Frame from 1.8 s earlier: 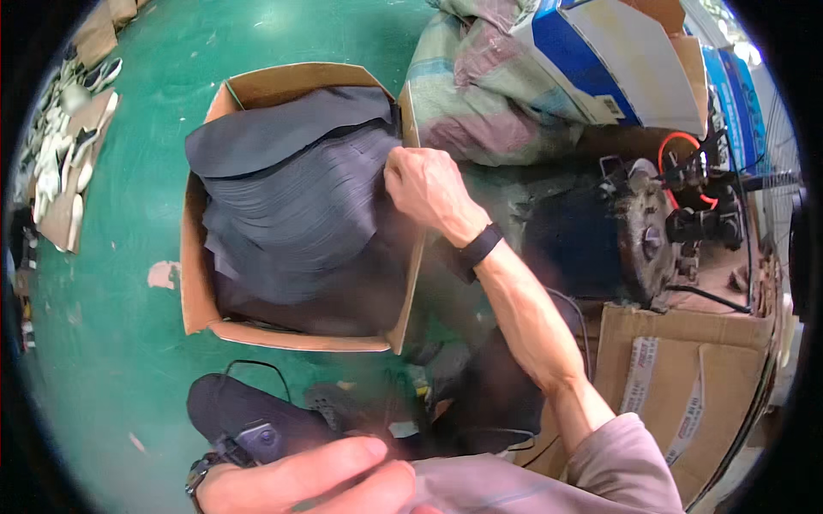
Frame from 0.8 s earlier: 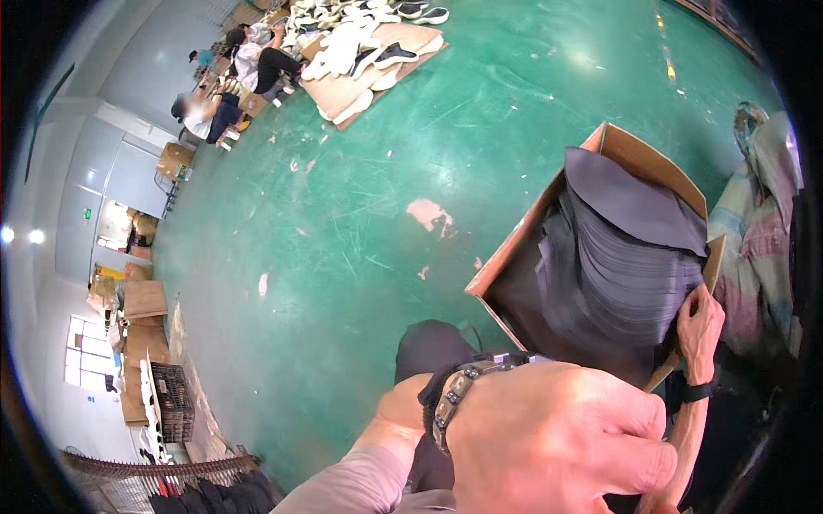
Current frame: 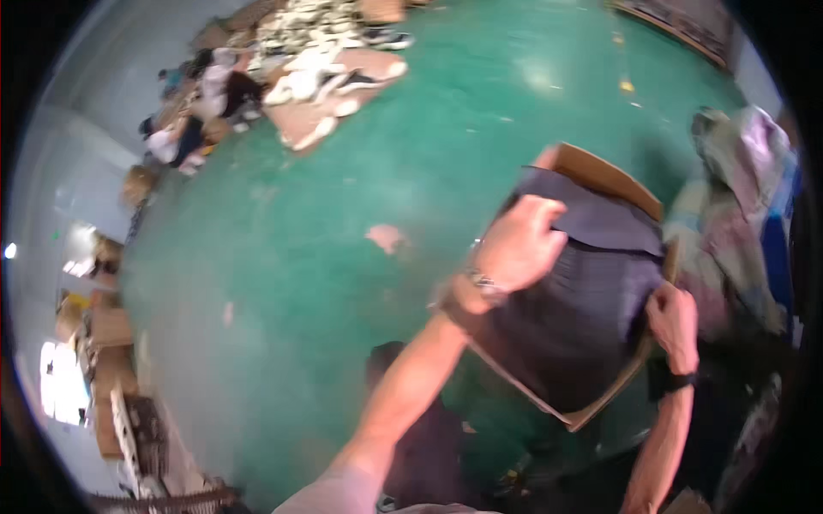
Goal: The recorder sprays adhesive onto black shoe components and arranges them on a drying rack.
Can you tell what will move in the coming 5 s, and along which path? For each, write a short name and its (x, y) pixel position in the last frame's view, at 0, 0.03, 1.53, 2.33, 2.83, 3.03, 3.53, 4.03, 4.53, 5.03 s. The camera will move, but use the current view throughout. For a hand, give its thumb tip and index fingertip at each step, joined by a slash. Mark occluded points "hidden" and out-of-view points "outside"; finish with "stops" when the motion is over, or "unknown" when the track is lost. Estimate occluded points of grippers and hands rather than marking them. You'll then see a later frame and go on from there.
stack of black fabric shoe pieces: (598, 244) (598, 244) (558, 250) (567, 248) (565, 249) (561, 254) (551, 243) (609, 211) outside hidden
left hand: (556, 234)/(553, 207) (555, 237)/(551, 209) (527, 218)/(529, 182) (544, 212)/(543, 179) (540, 219)/(546, 186) (537, 219)/(544, 189) (471, 218)/(471, 185) (459, 374)/(471, 346) outside unknown
right hand: (655, 297)/(658, 300) (655, 297)/(658, 301) (565, 264)/(584, 200) (588, 227)/(584, 186) (587, 231)/(588, 197) (586, 235)/(586, 210) (577, 224)/(587, 202) (665, 204)/(677, 179) unknown

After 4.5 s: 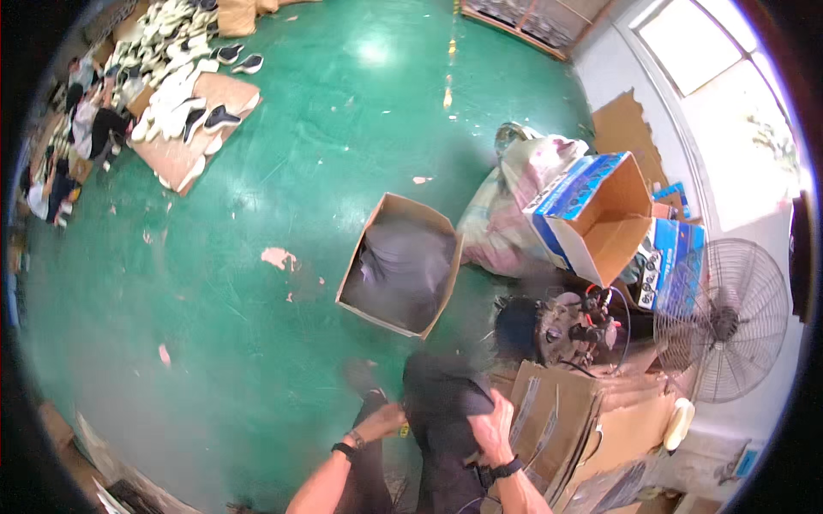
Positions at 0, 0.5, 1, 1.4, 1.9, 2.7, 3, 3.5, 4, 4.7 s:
stack of black fabric shoe pieces: (446, 409) (475, 487) outside outside outside outside outside outside outside outside
left hand: (403, 425)/(402, 414) (409, 462)/(432, 461) outside outside outside outside outside outside outside outside
right hand: (469, 403)/(479, 400) outside outside outside outside outside outside outside outside outside

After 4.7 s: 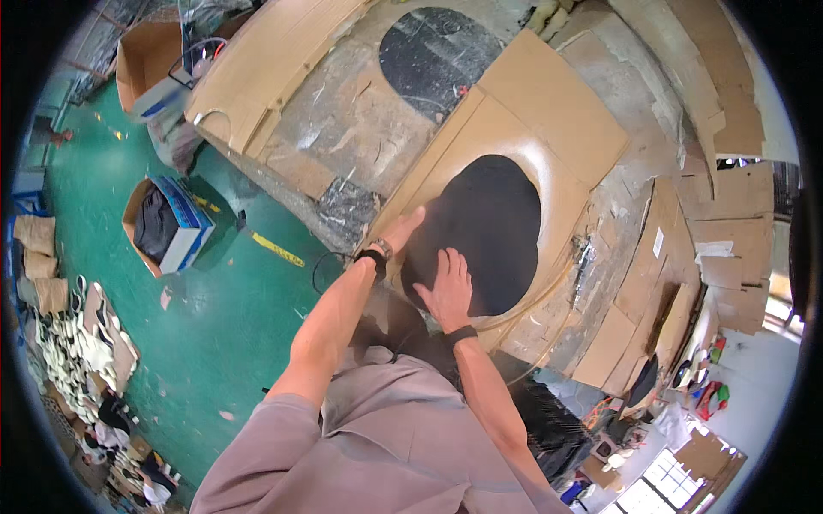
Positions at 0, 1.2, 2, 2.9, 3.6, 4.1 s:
left hand: (420, 209)/(420, 219) (423, 222)/(428, 238) (420, 232)/(428, 244) (420, 256)/(422, 253) (409, 234)/(416, 246) (412, 246)/(410, 249)
right hand: (422, 286)/(444, 252) (432, 280)/(449, 251) (437, 276)/(445, 252) (452, 266)/(457, 245) (436, 294)/(439, 271) (423, 299)/(433, 278)

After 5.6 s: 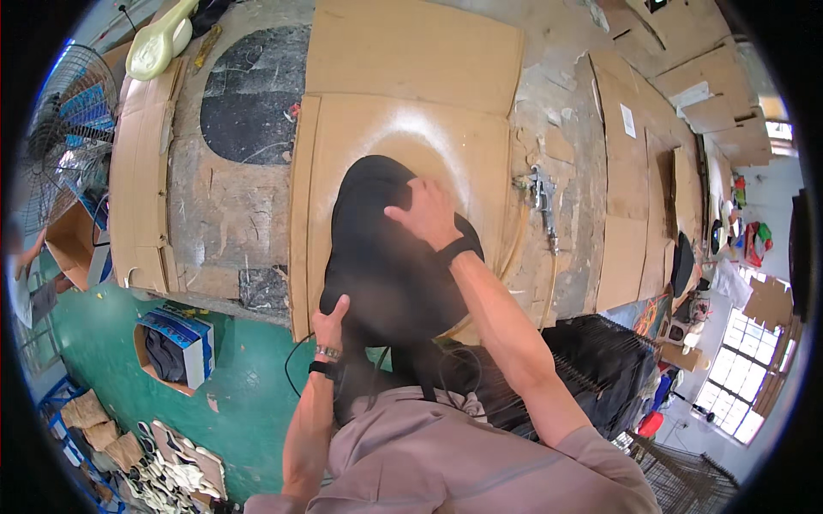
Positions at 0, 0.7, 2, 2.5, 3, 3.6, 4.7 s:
left hand: (345, 298)/(337, 292) (348, 297)/(338, 289) (348, 295)/(339, 285) (351, 297)/(342, 290) (354, 294)/(342, 287) (355, 293)/(345, 288) (367, 317)/(369, 317)
right hand: (390, 210)/(412, 185) (396, 212)/(408, 182) (397, 209)/(403, 186) (400, 201)/(411, 188) (402, 198)/(413, 183) (403, 190)/(415, 169) (407, 170)/(414, 157)

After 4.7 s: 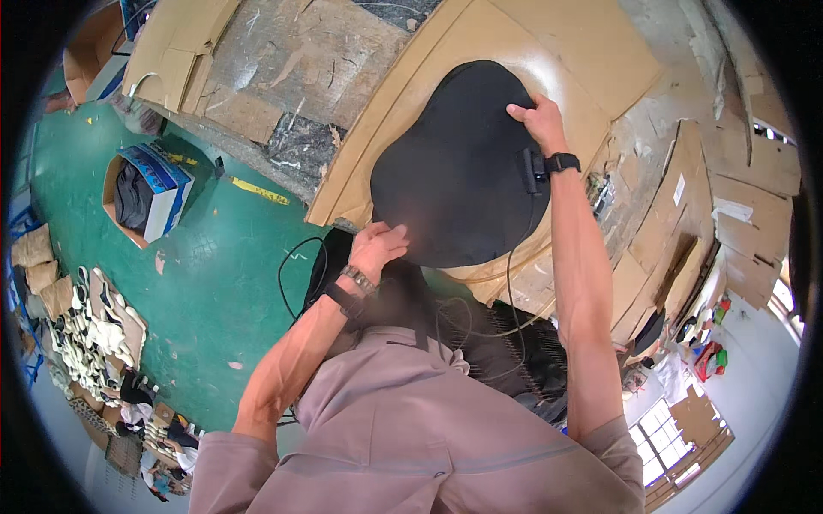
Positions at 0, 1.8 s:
left hand: (401, 226)/(396, 227) (413, 239)/(412, 212)
right hand: (510, 108)/(518, 101) (440, 236)/(444, 214)

